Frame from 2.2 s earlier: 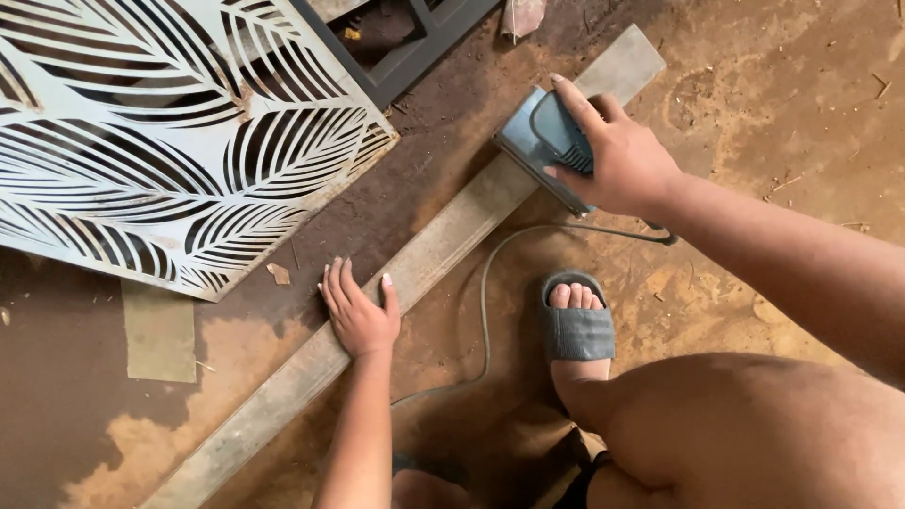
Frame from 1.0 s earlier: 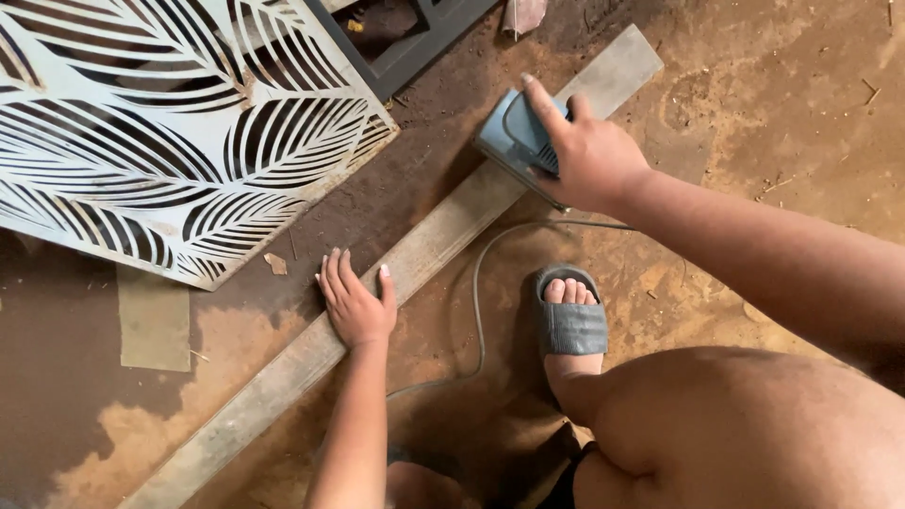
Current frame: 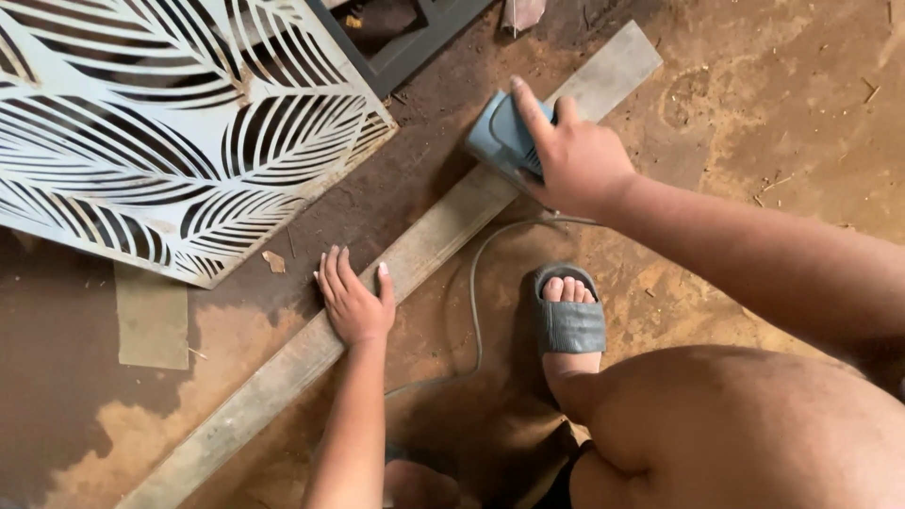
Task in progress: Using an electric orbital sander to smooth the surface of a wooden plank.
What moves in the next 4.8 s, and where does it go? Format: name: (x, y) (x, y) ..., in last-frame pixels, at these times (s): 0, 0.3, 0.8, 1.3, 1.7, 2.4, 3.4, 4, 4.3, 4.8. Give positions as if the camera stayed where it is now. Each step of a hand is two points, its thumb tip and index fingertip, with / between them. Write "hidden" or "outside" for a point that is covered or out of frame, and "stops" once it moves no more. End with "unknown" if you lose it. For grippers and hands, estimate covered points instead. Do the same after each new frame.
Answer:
blue electric orbital sander: (515, 139) (500, 153) (509, 145) (495, 155) (504, 144) (481, 168) (479, 172) (470, 204) (502, 157) (533, 129)
left hand: (381, 266)/(345, 252) (382, 266)/(346, 252) (379, 265)/(348, 250) (381, 265)/(346, 250) (381, 265)/(347, 251) (410, 277)/(370, 248) (406, 274)/(368, 249) (400, 271)/(363, 247) stops
right hand: (523, 185)/(515, 91) (511, 195)/(499, 106) (509, 183)/(510, 89) (511, 199)/(496, 108) (517, 183)/(506, 87) (504, 205)/(476, 118) (496, 216)/(470, 130) (489, 241)/(456, 169) (506, 195)/(502, 101) (535, 165)/(544, 60)

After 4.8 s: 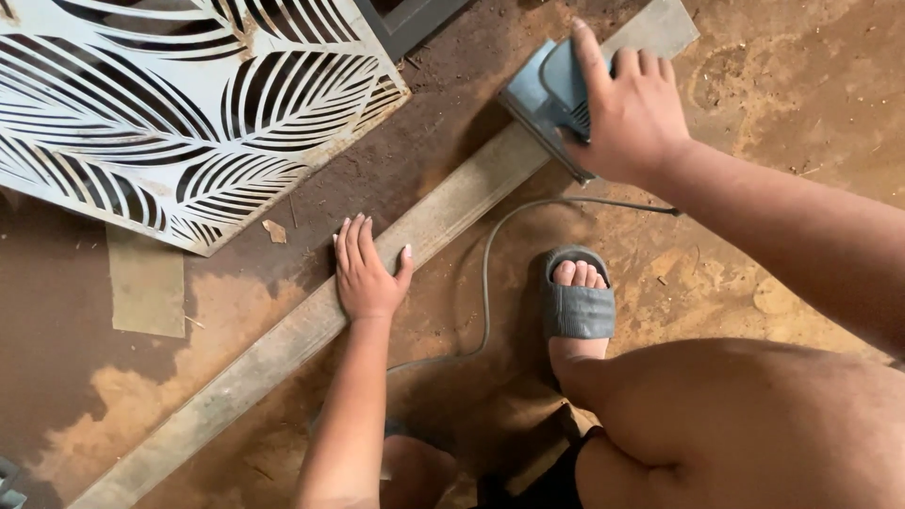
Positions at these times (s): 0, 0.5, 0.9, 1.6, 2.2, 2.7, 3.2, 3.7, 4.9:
blue electric orbital sander: (560, 99) (469, 199) (512, 144) (605, 92) (530, 178) (702, 22) (708, 42) (714, 59) (618, 81)
long grey wooden plank: (397, 249) (398, 247) (399, 245) (410, 248) (408, 243) (397, 268) (352, 276) stops
left hand: (404, 247)/(368, 221) (408, 246)/(370, 221) (406, 247)/(368, 220) (405, 248)/(370, 221) (435, 266)/(386, 227) (413, 287)/(365, 253) (423, 286)/(382, 233) (543, 196)/(524, 141) (510, 214)/(480, 167)
right hand: (558, 138)/(578, 21) (494, 235)/(449, 166) (523, 191)/(509, 91) (595, 130)/(636, 16) (538, 220)/(520, 140) (697, 46)/outside unknown

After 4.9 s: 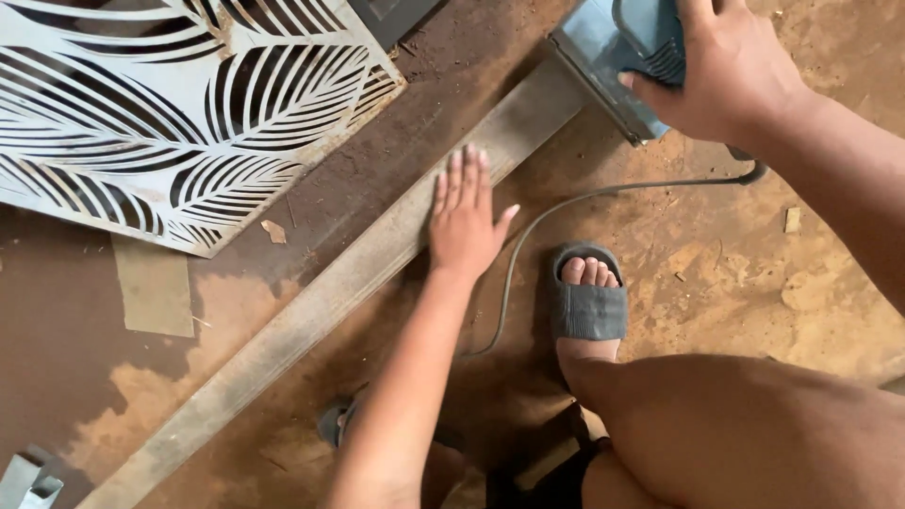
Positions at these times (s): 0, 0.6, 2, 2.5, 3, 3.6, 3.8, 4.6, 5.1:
blue electric orbital sander: (631, 59) (617, 61) (555, 62) (563, 57) (572, 52) (544, 88) (565, 48) (561, 44) (530, 92)
long grey wooden plank: (353, 276) (348, 274) (338, 285) stops
left hand: (514, 207)/(481, 157) (445, 242)/(401, 204) (407, 257)/(368, 223) stops
right hand: (633, 80)/outside (627, 86)/outside (564, 75)/(581, 12) unknown

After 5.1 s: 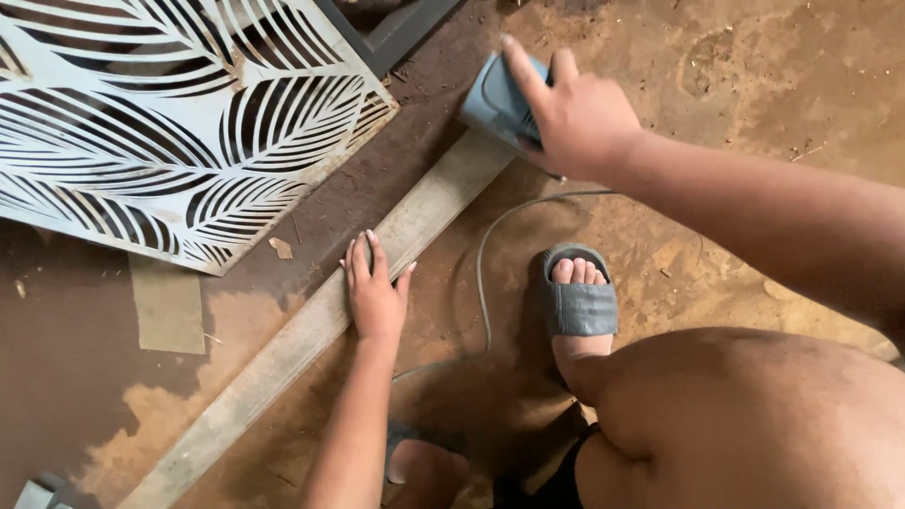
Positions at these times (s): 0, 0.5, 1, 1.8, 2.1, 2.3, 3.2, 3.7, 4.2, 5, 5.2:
blue electric orbital sander: (509, 105) (503, 115) (496, 115) (510, 128) (512, 128) (514, 119) (523, 96) (523, 95) (520, 108) (514, 127) (512, 139)
right hand: (521, 142)/(509, 31) (517, 158)/(499, 56) (506, 154)/(488, 55) (527, 164)/(507, 73) (533, 170)/(508, 88) (531, 166)/(508, 75) (529, 131)/(473, 62) (529, 126)/(475, 67) unknown

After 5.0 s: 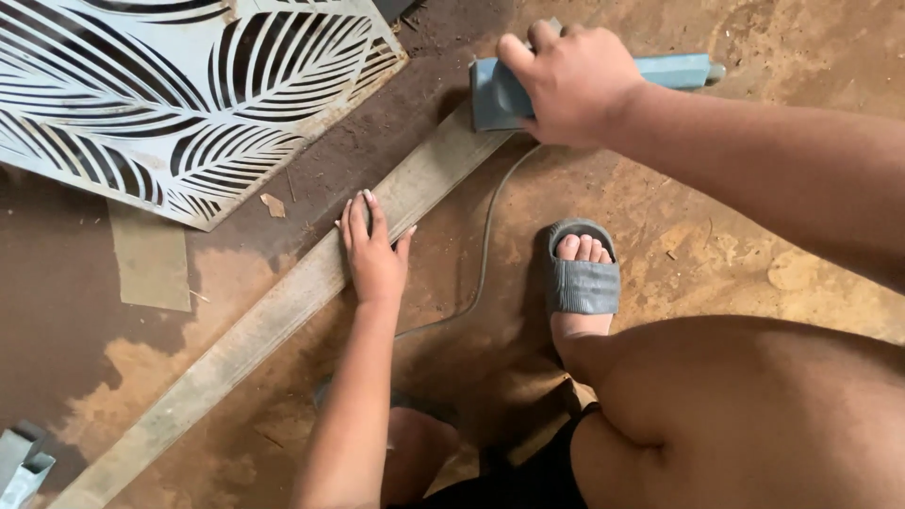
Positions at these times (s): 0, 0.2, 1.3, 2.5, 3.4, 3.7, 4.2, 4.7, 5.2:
blue electric orbital sander: (534, 91) (531, 104) (539, 73) (555, 46) (563, 52) (563, 53) (556, 89) (533, 113) (505, 122)
right hand: (514, 124)/(511, 53) (516, 138)/(512, 73) (518, 101)/(522, 20) (502, 109)/(503, 36) (556, 65)/(581, 19) (553, 72)/(574, 17) (541, 110)/(552, 40) (519, 144)/(512, 86) (491, 151)/(470, 106)

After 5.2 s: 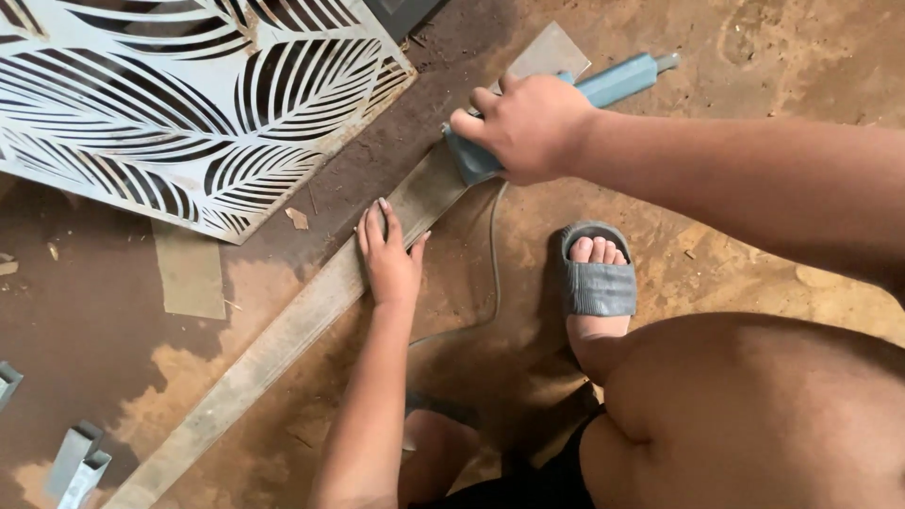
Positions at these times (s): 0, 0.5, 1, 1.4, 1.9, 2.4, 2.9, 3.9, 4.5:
blue electric orbital sander: (512, 130) (517, 108) (481, 177) (422, 180) (512, 109) (528, 107) (507, 120) (395, 213) (412, 214)
long grey wooden plank: (356, 260) (356, 259) (293, 360) (280, 330) (303, 322) (308, 319) stops
left hand: (425, 231)/(385, 203) (430, 232)/(388, 201) (278, 385)/(261, 323) (261, 400)/(205, 363) (267, 393)/(226, 366) stops
right hand: (500, 159)/(477, 117) (501, 149)/(488, 82) (483, 205)/(462, 152) (427, 194)/(419, 146) (483, 88)/(520, 18) (510, 72)/(543, 20) (499, 87)/(528, 17) (382, 210)/(395, 157) (406, 222)/(420, 164)

